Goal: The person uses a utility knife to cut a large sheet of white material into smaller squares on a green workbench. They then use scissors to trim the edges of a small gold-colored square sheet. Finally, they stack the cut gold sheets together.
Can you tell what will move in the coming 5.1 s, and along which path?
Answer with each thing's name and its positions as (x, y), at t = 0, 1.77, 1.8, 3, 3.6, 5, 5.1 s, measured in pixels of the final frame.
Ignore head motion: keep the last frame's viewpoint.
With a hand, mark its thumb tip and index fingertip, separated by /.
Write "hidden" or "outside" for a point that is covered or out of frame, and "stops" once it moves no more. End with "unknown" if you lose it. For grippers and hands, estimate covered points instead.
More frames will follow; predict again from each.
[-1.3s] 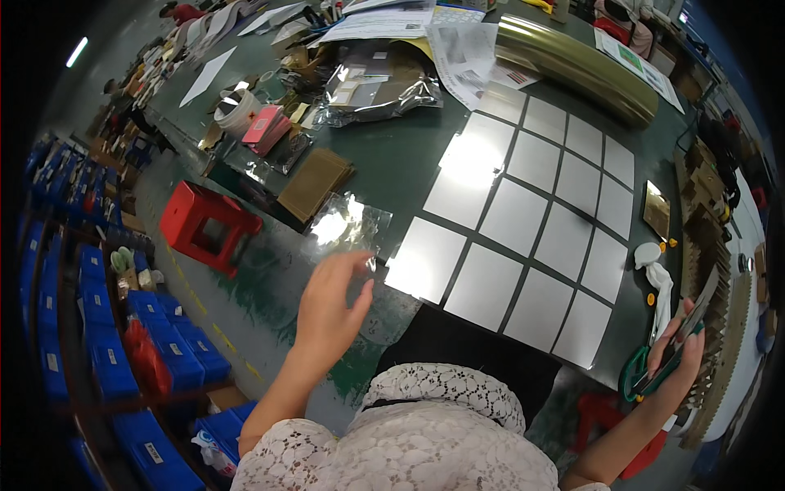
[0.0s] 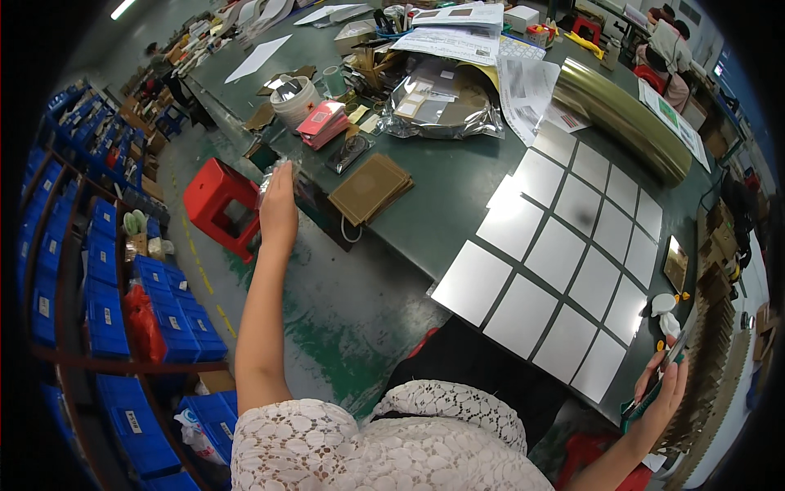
clear plastic film scrap: (270, 179) (294, 174) stops
green utility knife: (659, 372) (585, 312) (578, 304) (509, 254) (552, 281) (569, 287) (575, 292)
large sheet of white squares: (564, 252) (563, 248) (565, 247) (561, 231) (564, 240) (568, 248) (569, 249)
left hand: (282, 190)/(286, 163) (482, 252)/(480, 239) (484, 254)/(481, 239) (480, 260)/(485, 244) (479, 258)/(482, 241) (547, 344)/(558, 368) (546, 343)/(557, 370)
right hand: (675, 361)/(671, 336) (580, 326)/(583, 306) (575, 316)/(579, 298) (521, 264)/(535, 258) (566, 290)/(578, 283) (584, 296)/(591, 296) (594, 301)/(601, 300)

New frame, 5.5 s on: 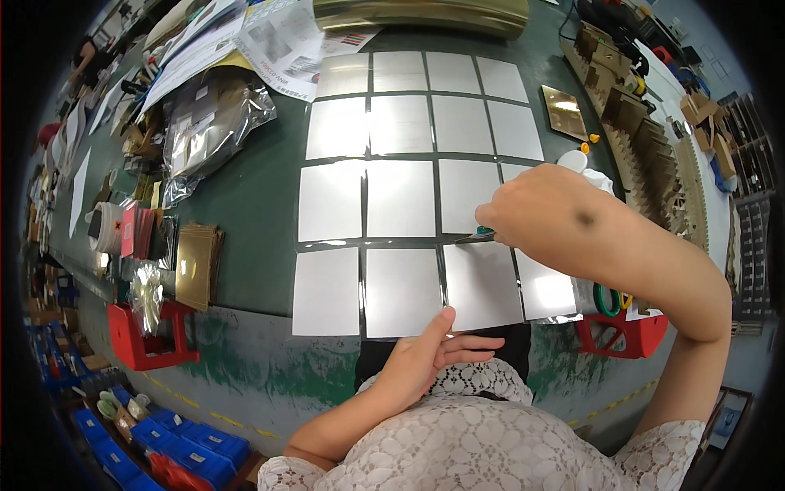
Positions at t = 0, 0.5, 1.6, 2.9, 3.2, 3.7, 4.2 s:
green utility knife: (483, 231) (581, 232) (573, 339) (586, 248) stops
green and yellow scissors: (610, 297) (610, 297) (610, 297) (610, 297) (611, 266) (623, 270) (553, 387)
large sheet of white squares: (420, 184) (421, 187) (423, 129) stops
left hand: (446, 307)/(478, 323) (439, 308)/(466, 323) (352, 315)/(371, 327) (356, 363)/(360, 341) (356, 361)/(360, 341) (362, 360)/(365, 339) (368, 353)/(372, 343)
right hand: (515, 229)/(522, 226) (601, 234)/(603, 231) (544, 333)/(560, 329) (575, 241)/(585, 224) (610, 276)/(622, 256) (621, 282)/(632, 252) (546, 418)/(548, 367)

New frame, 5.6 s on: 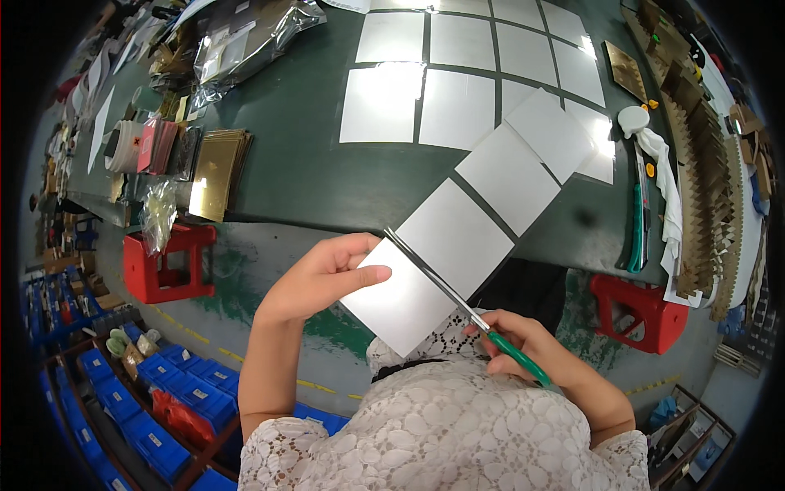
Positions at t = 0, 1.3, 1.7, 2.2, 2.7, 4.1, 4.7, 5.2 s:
green and yellow scissors: (481, 324) (645, 281) (635, 289) (582, 328) (583, 328) (588, 302) (635, 293) (609, 302)
strip of white squares: (481, 209) (533, 170) stops
gold square with white back: (399, 296) (574, 288) (559, 268) (562, 228) (564, 233) (553, 275) (575, 300) (512, 218)
left hand: (387, 271)/(399, 257) (541, 309)/(569, 295) (553, 263)/(552, 242) (552, 224)/(547, 199) (554, 230)/(552, 207) (548, 267)/(546, 255) (551, 297)/(563, 264) (487, 211)/(497, 198)
right hand: (478, 373)/(468, 332) (596, 299)/(620, 251) (596, 322)/(611, 269) (558, 374)/(562, 314) (555, 372)/(565, 314) (579, 314)/(563, 300) (599, 308)/(609, 273) (590, 315)/(602, 293)

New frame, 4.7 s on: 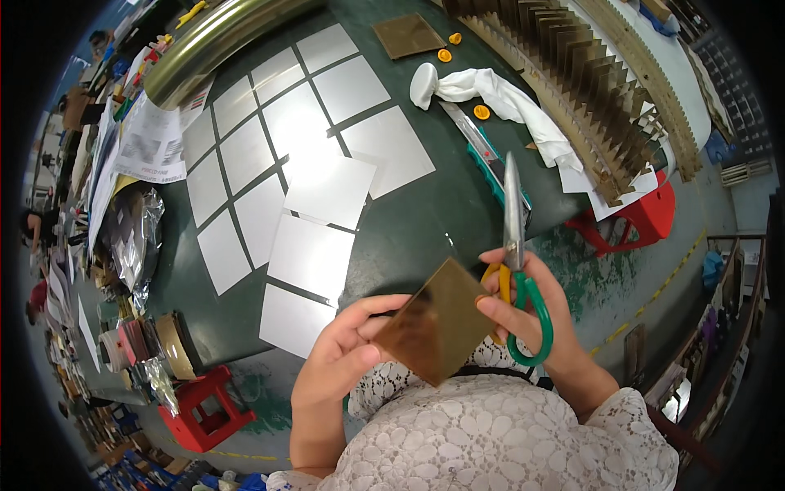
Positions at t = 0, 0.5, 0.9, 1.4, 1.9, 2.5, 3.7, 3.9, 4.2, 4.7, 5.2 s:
green and yellow scissors: (515, 268) (502, 286) (516, 281) (529, 315) (504, 323) (502, 321) (489, 293) (510, 290) (502, 280) (506, 281) (485, 321)
gold square with white back: (438, 320) (347, 281) (359, 276) (372, 273) (394, 290) (399, 293) (429, 311) (410, 333) (440, 343) (391, 276) (366, 262)
left hand: (386, 344)/(405, 296) (316, 294)/(326, 273) (324, 287)/(335, 265) (340, 287)/(348, 264) (367, 301)/(372, 283) (373, 301)/(380, 286) (410, 314)/(413, 301) (392, 335)/(394, 328) (404, 328)/(419, 313) (364, 287)/(371, 265) (357, 280)/(351, 249)
right hand: (481, 307)/(484, 259) (491, 309)/(499, 275) (522, 302)/(521, 272) (521, 367)/(507, 320) (489, 377)/(480, 318) (485, 375)/(477, 316) (481, 313)/(473, 305) (507, 319)/(491, 301) (483, 320)/(476, 276) (477, 326)/(477, 269) (468, 375)/(458, 309)

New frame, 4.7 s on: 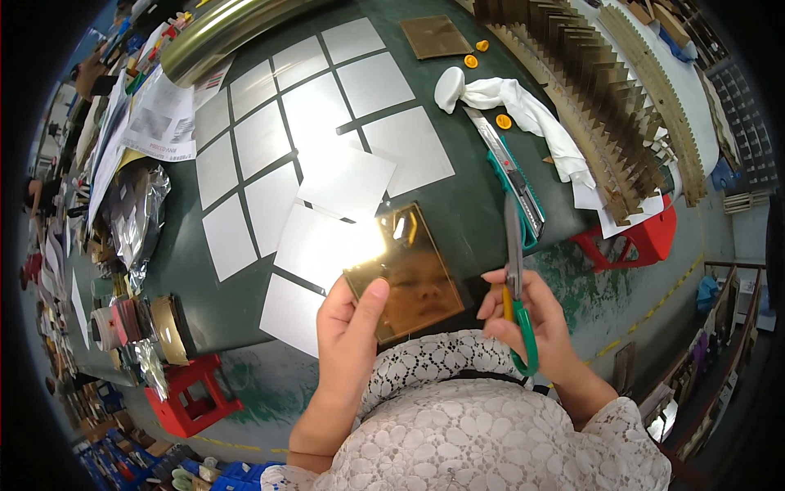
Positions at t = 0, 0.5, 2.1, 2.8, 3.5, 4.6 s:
green and yellow scissors: (515, 288) (491, 326) (492, 300) (505, 316) (497, 325) (499, 324)
gold square with white back: (402, 275) (380, 260) (435, 295) (392, 288) (394, 280) (402, 283)
left hand: (375, 285)/(383, 262) (370, 277)/(365, 245) (427, 303)/(428, 282) (369, 303)/(372, 275) (359, 279)/(375, 266) (373, 281)/(389, 270)
right hand: (484, 331)/(488, 275) (471, 379)/(464, 312) (483, 321)/(473, 303) (507, 360)/(479, 311) (476, 381)/(470, 312) (477, 374)/(475, 316)

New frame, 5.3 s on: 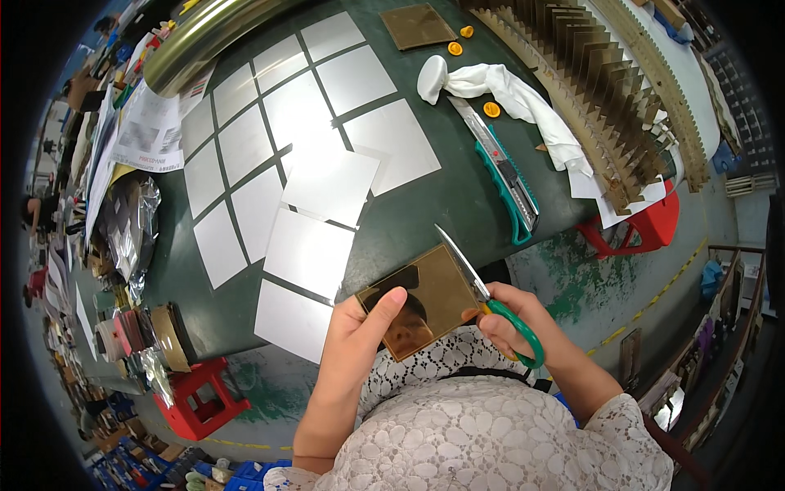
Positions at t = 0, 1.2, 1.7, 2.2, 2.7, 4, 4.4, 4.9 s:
green and yellow scissors: (486, 298) (440, 338) (411, 342) (396, 339) (369, 336) (422, 311) (479, 304) (486, 327)
strip of white squares: (309, 249) (323, 246) (323, 256) (329, 257) (328, 257) (322, 228) stops
gold square with white back: (418, 301) (170, 341) stops
gold square with white back: hidden hidden hidden hidden (293, 332) (340, 362) (387, 324) (354, 268)
left hand: (395, 291)/(408, 284) (289, 345)/(313, 353) (295, 353)/(310, 351) (298, 355)/(311, 356) (296, 359)/(307, 363) (320, 376)/(333, 357) (366, 346)/(383, 324) (346, 288)/(358, 273)
right hand: (480, 318)/(467, 304) (444, 388)/(431, 340) (420, 386)/(401, 349) (401, 383)/(388, 348) (373, 372)/(365, 348) (399, 362)/(385, 293) (440, 347)/(445, 281) (471, 384)/(464, 311)

